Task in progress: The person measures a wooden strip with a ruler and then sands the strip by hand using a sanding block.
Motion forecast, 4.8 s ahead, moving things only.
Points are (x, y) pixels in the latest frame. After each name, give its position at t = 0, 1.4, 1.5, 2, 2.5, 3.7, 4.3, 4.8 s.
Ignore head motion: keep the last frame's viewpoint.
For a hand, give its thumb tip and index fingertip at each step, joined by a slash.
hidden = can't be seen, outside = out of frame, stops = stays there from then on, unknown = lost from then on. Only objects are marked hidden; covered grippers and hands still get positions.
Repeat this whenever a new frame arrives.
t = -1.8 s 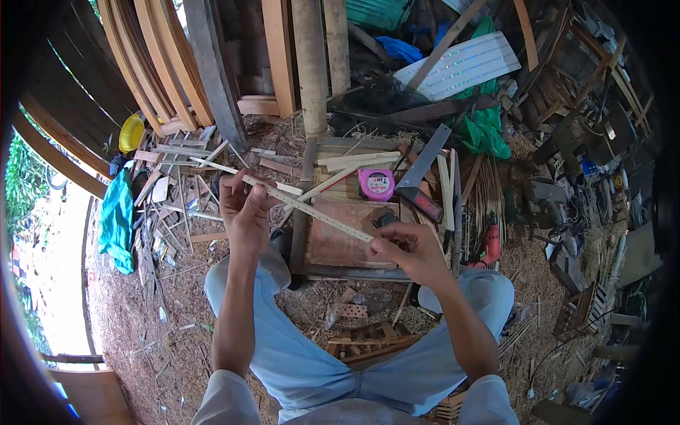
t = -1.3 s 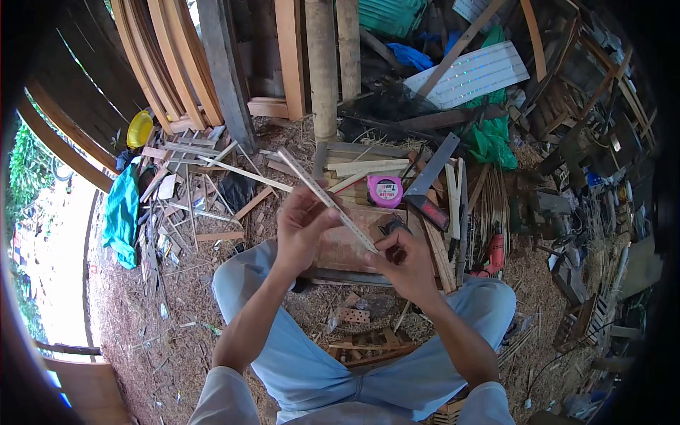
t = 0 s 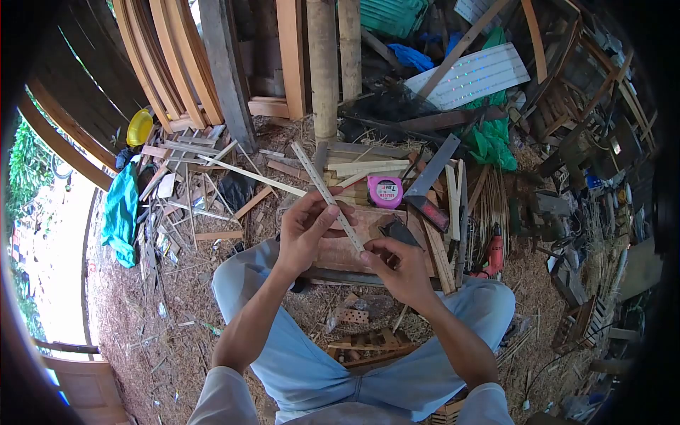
thin wooden strip with small holes: (329, 199) (331, 200) (328, 202) (324, 206) (333, 226) (347, 245) (344, 244) (331, 241)
dark sanding block: (398, 233) (398, 233) (398, 233) (398, 233) (397, 234) (407, 249) (396, 249) (389, 244)
left hand: (334, 205)/(340, 187) (337, 208)/(340, 190) (336, 207)/(336, 193) (312, 195)/(304, 181) (327, 220)/(321, 221) (330, 238)/(321, 248) (332, 237)/(318, 248) (314, 233)/(303, 241)
right hand: (364, 254)/(367, 247) (365, 254)/(366, 248) (365, 253)/(364, 247) (394, 238)/(404, 206) (379, 234)/(385, 214) (368, 245)/(376, 226) (366, 245)/(375, 226) (363, 240)/(372, 223)

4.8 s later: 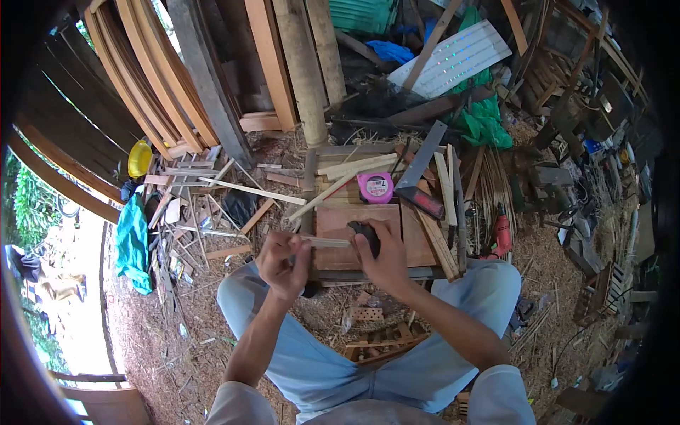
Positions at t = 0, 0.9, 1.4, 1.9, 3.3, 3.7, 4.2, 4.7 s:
thin wooden strip with small holes: (321, 242) (337, 254) (329, 250) (331, 254) (325, 259) (324, 261) (305, 264) (306, 256)
dark sanding block: (364, 237) (372, 238) (362, 250) (365, 257) (368, 248) (367, 244) (344, 265) (352, 251)
left hand: (305, 237)/(294, 245) (326, 257)/(316, 264) (311, 254)/(303, 258) (315, 253)/(308, 257) (299, 264)/(293, 270) (293, 268)/(288, 274) (294, 263)/(288, 275) (281, 256)/(277, 265)
right hand: (354, 237)/(361, 220) (362, 238)/(368, 222) (355, 250)/(359, 232) (355, 256)/(362, 236) (358, 248)/(361, 229) (359, 245)/(362, 226) (333, 268)/(333, 240) (339, 266)/(333, 244)

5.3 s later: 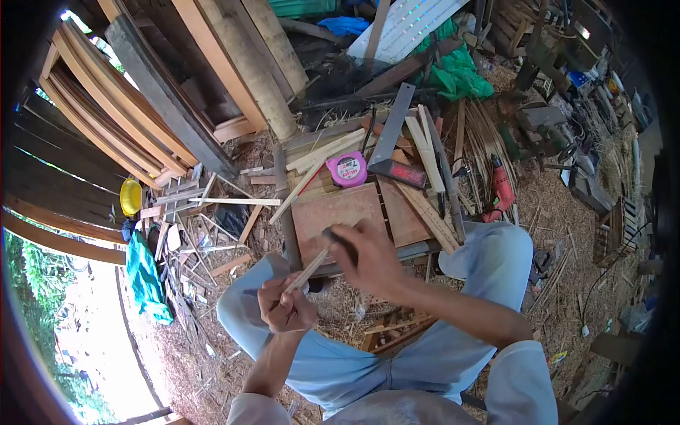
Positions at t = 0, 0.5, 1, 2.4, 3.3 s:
thin wooden strip with small holes: (307, 272) (300, 263) (285, 272) (296, 260) (313, 180)
dark sanding block: (342, 244) (342, 240) (316, 269) (343, 238) (355, 210)
left hand: (294, 284)/(284, 290) (281, 273)/(274, 280) (280, 267)/(269, 275) (270, 274)/(259, 277) (301, 177)/(305, 153)
right hand: (339, 246)/(335, 227) (334, 242)/(334, 224) (315, 257)/(311, 239) (335, 244)/(333, 224) (349, 230)/(341, 227)

